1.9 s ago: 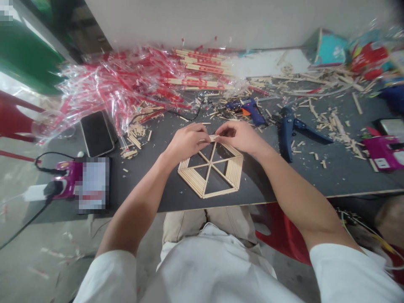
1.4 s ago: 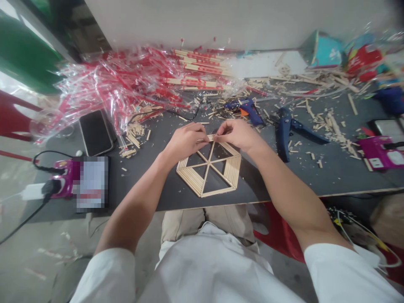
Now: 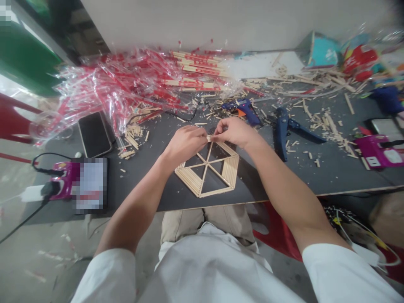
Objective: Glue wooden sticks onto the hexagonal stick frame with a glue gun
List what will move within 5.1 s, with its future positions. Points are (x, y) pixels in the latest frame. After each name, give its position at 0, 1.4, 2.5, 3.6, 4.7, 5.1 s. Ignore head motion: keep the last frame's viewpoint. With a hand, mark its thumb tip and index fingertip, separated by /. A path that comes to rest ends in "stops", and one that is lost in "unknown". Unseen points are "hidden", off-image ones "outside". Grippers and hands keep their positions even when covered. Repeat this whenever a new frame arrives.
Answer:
hexagonal wooden stick frame: (207, 163) (207, 163) (206, 164) (202, 160) (199, 172) (198, 173)
left hand: (203, 141)/(203, 146) (192, 132)/(193, 133) (192, 143)/(196, 146) (199, 137)/(199, 129) (204, 146)/(198, 149) (205, 147)/(201, 150)
right hand: (209, 141)/(221, 135) (214, 127)/(214, 131) (219, 122)/(219, 128) (211, 133)/(211, 129) (197, 151)/(205, 150) (197, 153)/(206, 151)

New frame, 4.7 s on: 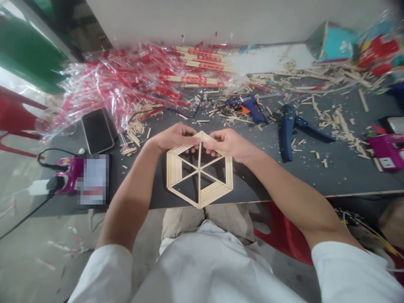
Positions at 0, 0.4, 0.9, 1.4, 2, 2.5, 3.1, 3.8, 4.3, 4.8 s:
hexagonal wooden stick frame: (199, 170) (199, 171) (199, 171) (199, 172) (199, 172) (199, 170) (199, 163) stops
left hand: (205, 143)/(200, 146) (207, 145)/(203, 147) (206, 147)/(202, 149) (205, 148)/(201, 150) (205, 149)/(201, 150) (205, 146)/(200, 147) (203, 125)/(195, 137) (201, 133)/(195, 134) stops
right hand: (198, 149)/(206, 147) (198, 151)/(207, 149) (198, 152)/(208, 150) (198, 152)/(207, 150) (198, 153)/(205, 151) (198, 150)/(205, 149) (207, 128)/(211, 137) (213, 125)/(214, 128) (216, 121)/(220, 131) (218, 114)/(222, 124)

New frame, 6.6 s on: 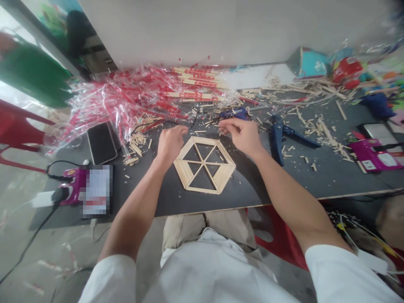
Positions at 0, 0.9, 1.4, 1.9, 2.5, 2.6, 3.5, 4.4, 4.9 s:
long wooden chopstick: hidden hidden hidden hidden hidden hidden hidden (204, 83) (214, 123)
red and clear plastic chopstick wrapper: hidden hidden hidden hidden hidden hidden hidden (204, 83) (212, 124)
left hand: (181, 133)/(188, 131) (201, 145)/(200, 141) (200, 145)/(197, 141) (189, 135)/(190, 131) (188, 135)/(190, 135) (188, 135)/(190, 135) (189, 101)/(190, 102) (177, 91)/(179, 93) (183, 131)/(188, 132)
right hand: (224, 125)/(219, 126) (218, 132)/(219, 132) (228, 120)/(230, 135) (219, 127)/(231, 132) (226, 122)/(229, 129) (224, 124)/(228, 130) (216, 132)/(224, 136) (220, 127)/(225, 132) (225, 123)/(229, 125)

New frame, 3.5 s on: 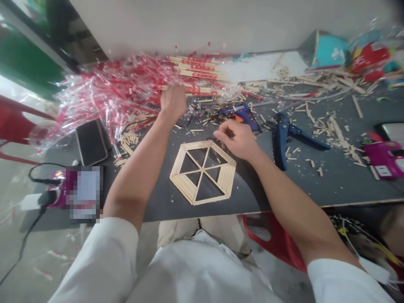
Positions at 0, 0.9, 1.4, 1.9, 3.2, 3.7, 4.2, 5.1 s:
long wooden chopstick: hidden (199, 78) (210, 124) (212, 124) (233, 115) (238, 110) (213, 132) (199, 137)
red and clear plastic chopstick wrapper: hidden (199, 78) (208, 125) (208, 126) (196, 125) hidden hidden hidden
left hand: (186, 97)/(187, 98) (168, 88)/(172, 90) (177, 132)/(183, 133) (178, 134)/(185, 134) (171, 133)/(179, 131) unknown
right hand: (212, 134)/(222, 138) (217, 128)/(223, 133) (223, 124)/(227, 126) (232, 120)/(234, 126) (267, 95)/(250, 110) (287, 85)/(264, 106) (242, 107)/(233, 120) (237, 121)/(246, 112)

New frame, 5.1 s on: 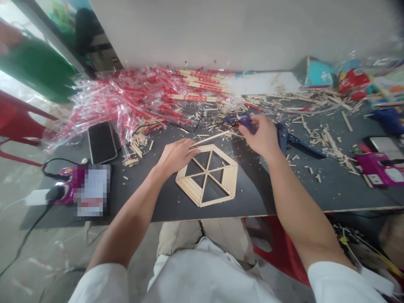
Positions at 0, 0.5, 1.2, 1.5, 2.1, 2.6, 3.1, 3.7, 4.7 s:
long wooden chopstick: (205, 141) (213, 139) (199, 135) (196, 138) (196, 138) (204, 133) (193, 145) (203, 145) (196, 147)
blue glue gun with orange trigger: (246, 121) (246, 120) (254, 114) (254, 113) (252, 113) (248, 117) stops
left hand: (197, 149)/(194, 149) (198, 145)/(200, 144) (190, 139)/(189, 139) (188, 139)/(187, 140) (186, 139)/(188, 140) (187, 138)/(191, 136) (198, 146)/(200, 145) (192, 141)/(193, 142) (199, 148)/(200, 150)
right hand: (241, 128)/(248, 119) (240, 131)/(246, 124) (241, 125)/(248, 125) (237, 124)/(249, 124) (240, 126)/(248, 125) (241, 127)/(249, 122) (220, 143)/(215, 144) (230, 144)/(230, 148) (228, 152)/(228, 154)

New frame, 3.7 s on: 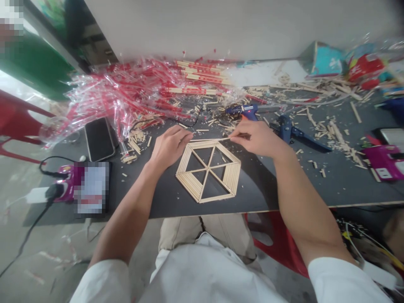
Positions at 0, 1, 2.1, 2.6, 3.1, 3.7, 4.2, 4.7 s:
long wooden chopstick: (202, 141) (195, 143) (191, 141) stops
left hand: (191, 137)/(192, 138) (198, 144)/(199, 146) (198, 140)/(200, 141) (203, 146)/(204, 148) (195, 133)/(199, 136) (203, 149)/(205, 149) (203, 149)/(204, 150) (207, 148)/(207, 146)
right hand: (230, 139)/(230, 143) (228, 147)/(228, 149) (217, 146)/(220, 148) (219, 146)/(220, 149) (221, 147)/(219, 149) (218, 149)/(218, 148) stops

